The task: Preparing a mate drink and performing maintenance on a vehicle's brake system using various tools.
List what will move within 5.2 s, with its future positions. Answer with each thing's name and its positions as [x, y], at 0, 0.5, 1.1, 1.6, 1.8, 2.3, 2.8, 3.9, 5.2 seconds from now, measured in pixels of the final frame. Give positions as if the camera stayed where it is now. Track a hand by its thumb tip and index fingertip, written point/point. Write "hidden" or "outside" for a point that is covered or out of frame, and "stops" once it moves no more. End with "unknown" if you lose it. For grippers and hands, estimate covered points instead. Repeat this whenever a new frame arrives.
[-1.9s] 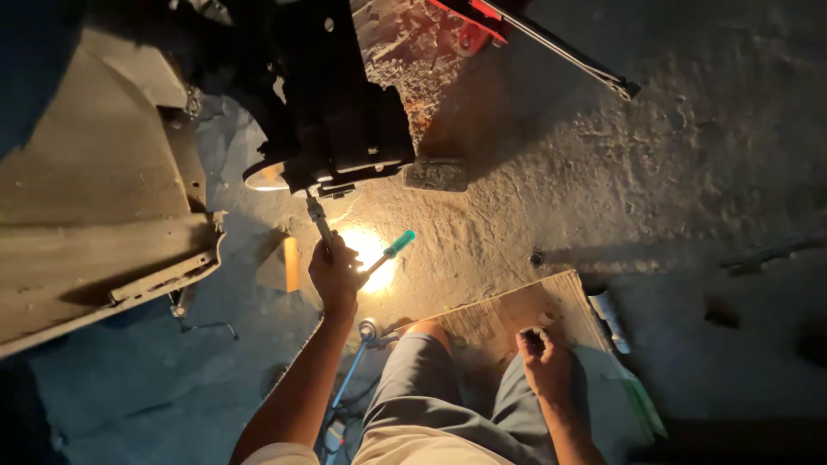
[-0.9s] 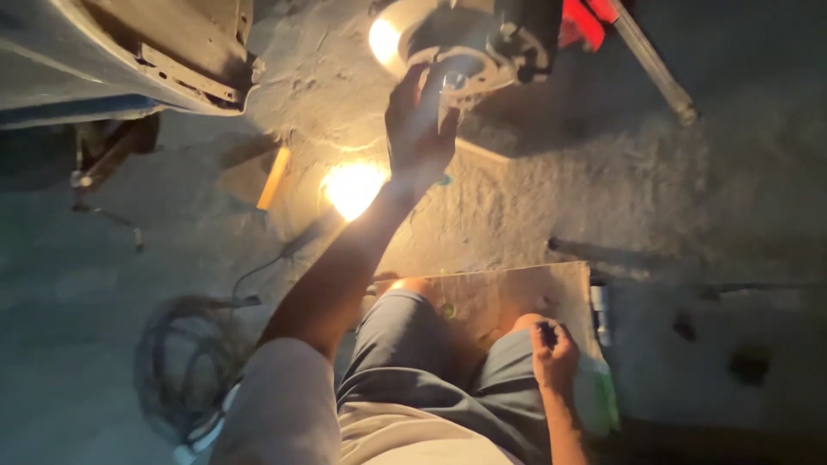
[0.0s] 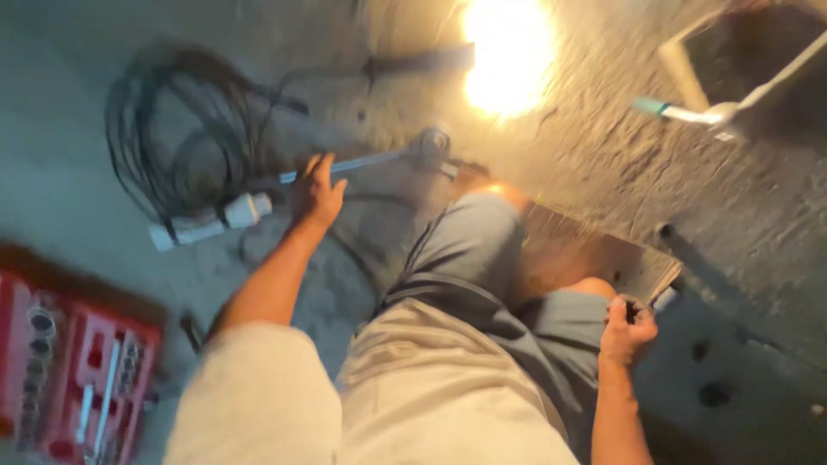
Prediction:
work lamp with black handle: [455, 57] [451, 69] outside outside outside outside outside outside hidden
small dark metal nut: [632, 311] [656, 440] [610, 374] [620, 313] [618, 299] [597, 283] [596, 281] [629, 314] [608, 304]
left hand: [344, 185]/[337, 163] [401, 70]/[405, 71] [451, 24]/outside outside outside outside outside outside unknown
right hand: [621, 300]/[619, 301] [646, 421]/[649, 422] [602, 364]/[604, 364] [612, 309]/[613, 304] [612, 294]/[611, 288] [592, 279]/[586, 277] [593, 276]/[587, 271] [623, 305]/[626, 301] [598, 297]/[606, 293]

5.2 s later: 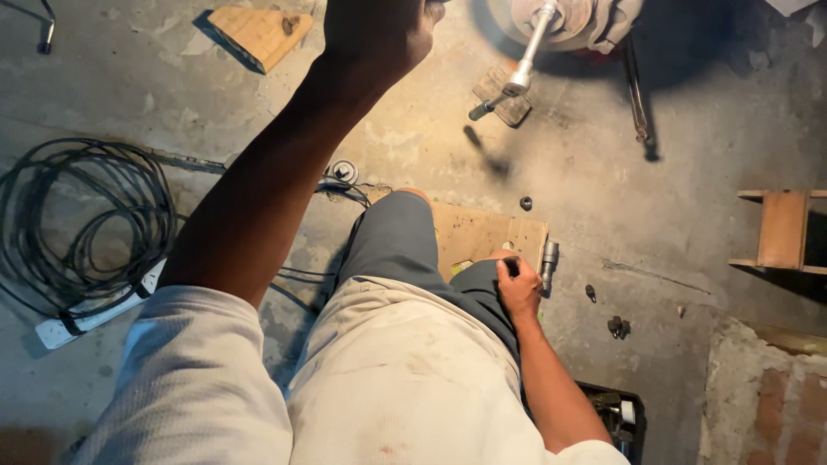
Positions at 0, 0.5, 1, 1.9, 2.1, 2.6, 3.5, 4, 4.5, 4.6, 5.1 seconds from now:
work lamp with black handle: hidden hidden hidden [511, 117] [507, 128] [506, 128] [453, 81] [429, 74] [420, 83] [419, 82] [423, 90]

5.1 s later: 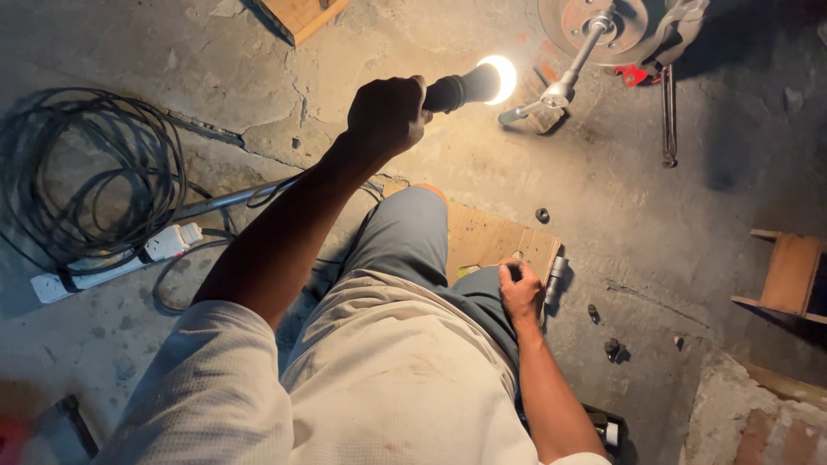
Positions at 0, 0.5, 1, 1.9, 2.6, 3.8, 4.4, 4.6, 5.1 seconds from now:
work lamp with black handle: [461, 89] [461, 90] [462, 90] [477, 97] [488, 95] hidden outside outside outside
small dark metal nut: [514, 273] [513, 270] [513, 269] [513, 269] [513, 268] hidden [551, 49] hidden hidden
left hand: [427, 115]/[412, 101] [427, 116]/[412, 103] [429, 116]/[413, 104] [438, 121]/[424, 107] [448, 120]/[431, 103] unknown
right hand: [504, 266]/[502, 264] [503, 266]/[502, 264] [503, 265]/[502, 264] [502, 263]/[503, 264] [502, 262]/[504, 264] [543, 161]/[539, 156] [552, 60]/[550, 53] [555, 49]/[561, 45] [557, 66]/[565, 48]

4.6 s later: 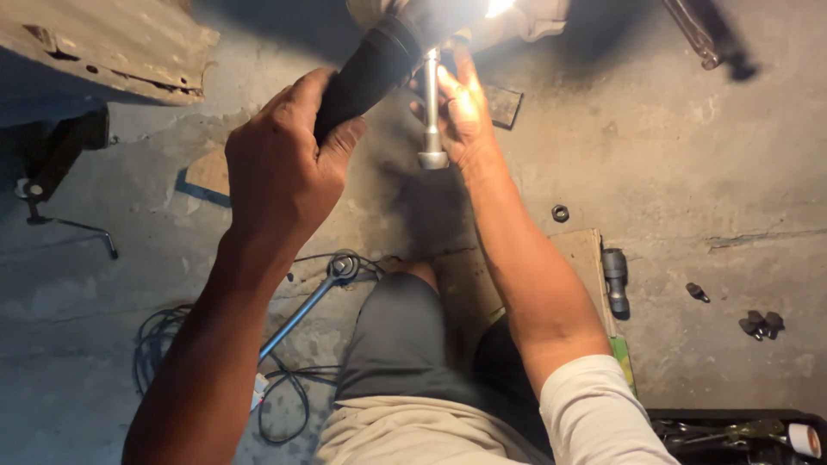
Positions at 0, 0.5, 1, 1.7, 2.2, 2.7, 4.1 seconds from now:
work lamp with black handle: [394, 46] [393, 52] [384, 55] [381, 61] [356, 69] [349, 76] [245, 287]
left hand: [359, 121]/[337, 77] [352, 132]/[328, 95] [344, 135]/[322, 97] [339, 143]/[316, 109] [322, 155]/[292, 119] [318, 157]/[289, 122] [247, 334]/[219, 334]
right hand: [437, 67]/[454, 42] [457, 75]/[459, 44] [460, 35]/[448, 43] [456, 36]/[441, 52] [455, 51]/[448, 62] [458, 43]/[451, 54] [524, 292]/[526, 290]

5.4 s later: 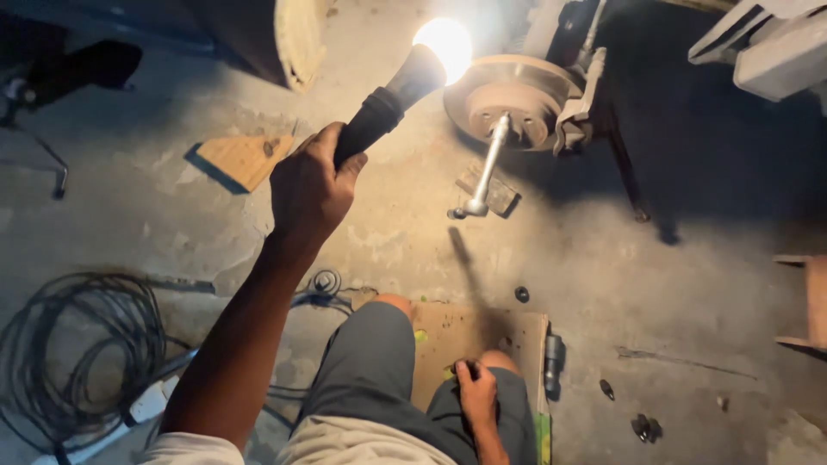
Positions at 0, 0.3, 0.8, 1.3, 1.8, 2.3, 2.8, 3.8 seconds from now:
work lamp with black handle: [394, 96] [415, 72] [389, 167] [464, 258] [531, 338] [540, 350] [501, 310] [543, 273]
small dark metal nut: [472, 371] [463, 371] [467, 372] outside outside outside hidden hidden
left hand: [361, 158]/[346, 135] [382, 134]/[370, 113] [356, 219]/[351, 187] [304, 251]/[276, 251] [480, 362]/[495, 337] [491, 373]/[507, 348] [453, 344]/[459, 312] [524, 294]/[520, 275]
right hand: [461, 364]/[457, 365] [452, 367]/[450, 368] [458, 369]/[460, 371] [497, 454]/[505, 453] outside outside outside [512, 274]/[512, 270]

